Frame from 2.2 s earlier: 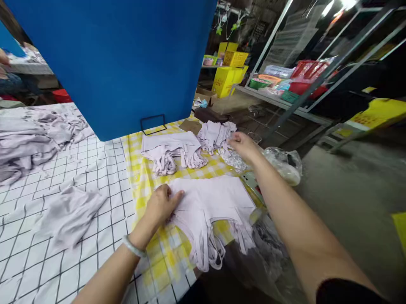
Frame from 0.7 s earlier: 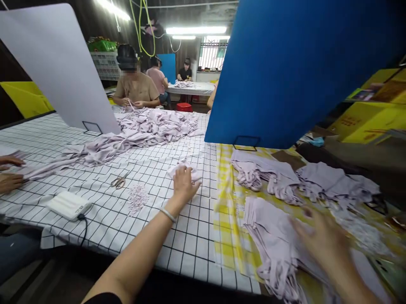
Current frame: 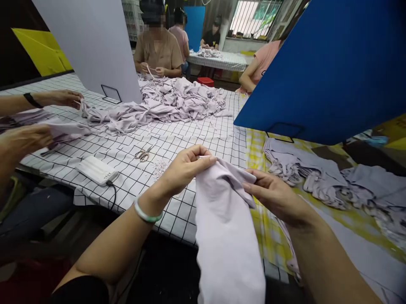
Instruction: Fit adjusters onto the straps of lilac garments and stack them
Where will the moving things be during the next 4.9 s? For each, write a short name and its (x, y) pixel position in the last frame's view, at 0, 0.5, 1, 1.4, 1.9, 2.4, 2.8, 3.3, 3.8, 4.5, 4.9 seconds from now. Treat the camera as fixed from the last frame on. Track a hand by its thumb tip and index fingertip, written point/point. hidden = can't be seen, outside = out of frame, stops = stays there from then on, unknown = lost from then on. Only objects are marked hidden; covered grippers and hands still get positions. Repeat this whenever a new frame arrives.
lilac strappy garment: (225, 224) (220, 211) (280, 248) (223, 209) (222, 205) (209, 201) (207, 202) outside (220, 209) (221, 208) (217, 206)
left hand: (216, 156)/(209, 161) (197, 209)/(214, 197) (196, 209)/(200, 206) (190, 197)/(192, 185) (191, 197)/(194, 199) (172, 189)/(177, 183) (185, 178)/(183, 176) (147, 254)/(160, 234) (185, 194)/(188, 182) (187, 198)/(188, 199) (241, 250)/(255, 260)
right hand: (239, 183)/(232, 180) (217, 257)/(208, 243) (349, 234)/(339, 216) (269, 229)/(270, 221) (257, 230)/(256, 220) (256, 230)/(250, 215) (243, 201)/(245, 203) outside (286, 230)/(289, 219) (266, 261)/(261, 261) (250, 280)/(242, 278)

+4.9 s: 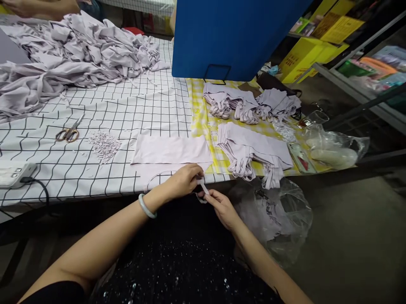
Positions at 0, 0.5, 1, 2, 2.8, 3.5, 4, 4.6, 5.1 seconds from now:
left hand: (195, 178)/(205, 178) (203, 182)/(207, 183) (204, 180)/(209, 179) (186, 165)/(192, 162) (186, 155)/(187, 159) (186, 157)/(189, 160) (200, 160)/(205, 149) (135, 166)/(144, 162) (136, 189)/(145, 183)
right hand: (204, 193)/(201, 196) (244, 208)/(235, 207) (223, 142)/(214, 143) (199, 168)/(197, 174) (193, 156)/(190, 158) (190, 158)/(190, 161) (204, 193)/(202, 192) (157, 209)/(156, 201) (155, 225)/(156, 236)

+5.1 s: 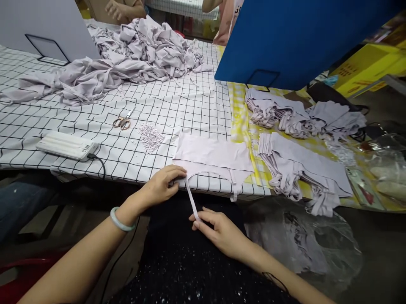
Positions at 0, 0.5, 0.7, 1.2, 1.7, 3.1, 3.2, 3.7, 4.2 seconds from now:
left hand: (177, 182)/(188, 177) (183, 185)/(185, 180) (183, 184)/(185, 181) (184, 182)/(189, 180) (182, 180)/(189, 179) (199, 167)/(203, 165) (198, 164)/(203, 164) (196, 154)/(199, 158) (196, 155)/(198, 158)
right hand: (194, 221)/(193, 232) (181, 247)/(180, 252) (186, 247)/(189, 252) (225, 161)/(223, 161) (229, 144)/(226, 146) (203, 165)/(204, 174) (203, 163)/(204, 172) (203, 156)/(203, 160) (204, 156)/(204, 159)

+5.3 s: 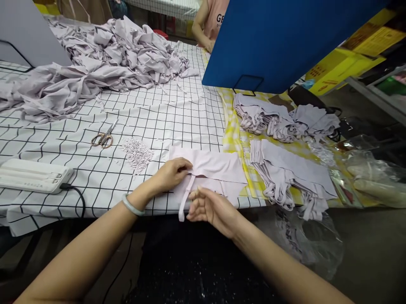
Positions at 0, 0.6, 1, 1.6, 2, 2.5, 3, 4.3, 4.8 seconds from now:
lilac strappy garment: (206, 171) (212, 181) (214, 187) (219, 177) (328, 176) (377, 173) (324, 159) (335, 178) (335, 178)
left hand: (185, 170)/(193, 170) (194, 177)/(198, 166) (193, 181)/(196, 164) (170, 155)/(168, 153) (192, 151)/(197, 149) (300, 147)/(292, 143) (270, 140)/(270, 136) (179, 131)/(176, 111) (175, 129)/(161, 112)
right hand: (195, 185)/(190, 197) (175, 225)/(173, 215) (177, 258)/(169, 249) (232, 161)/(238, 163) (315, 184)/(301, 175) outside/(396, 175) (340, 165)/(339, 164) (156, 103)/(155, 89) (161, 90)/(156, 90)

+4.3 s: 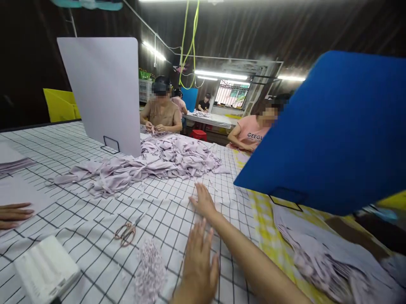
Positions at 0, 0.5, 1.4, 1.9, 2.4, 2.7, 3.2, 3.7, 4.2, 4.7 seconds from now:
lilac strappy garment: hidden (192, 178) outside outside outside outside outside outside outside outside
crumpled lilac garment: hidden (196, 166) (209, 202) (227, 249) stops
left hand: (210, 253)/(212, 228) (206, 244)/(195, 220) outside outside outside unknown
right hand: (192, 197)/(194, 184) (199, 186)/(195, 186) outside outside outside unknown

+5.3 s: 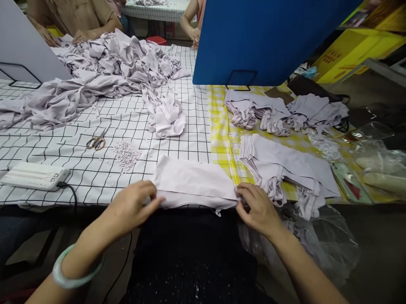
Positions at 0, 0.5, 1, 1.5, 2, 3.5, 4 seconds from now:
lilac strappy garment: (193, 183) (189, 185) (188, 183) (196, 181) (194, 171) (194, 172) (197, 174)
left hand: (162, 194)/(159, 195) (157, 175)/(159, 171) (154, 173)/(156, 172) (153, 166)/(153, 162) (168, 182)/(162, 165) (222, 200)/(234, 197) (236, 208)/(241, 202)
right hand: (240, 197)/(235, 195) (220, 194)/(219, 190) (220, 181)/(211, 177) (235, 166)/(237, 168) (227, 180)/(224, 176) (235, 224)/(243, 231) (317, 247)/(294, 232)

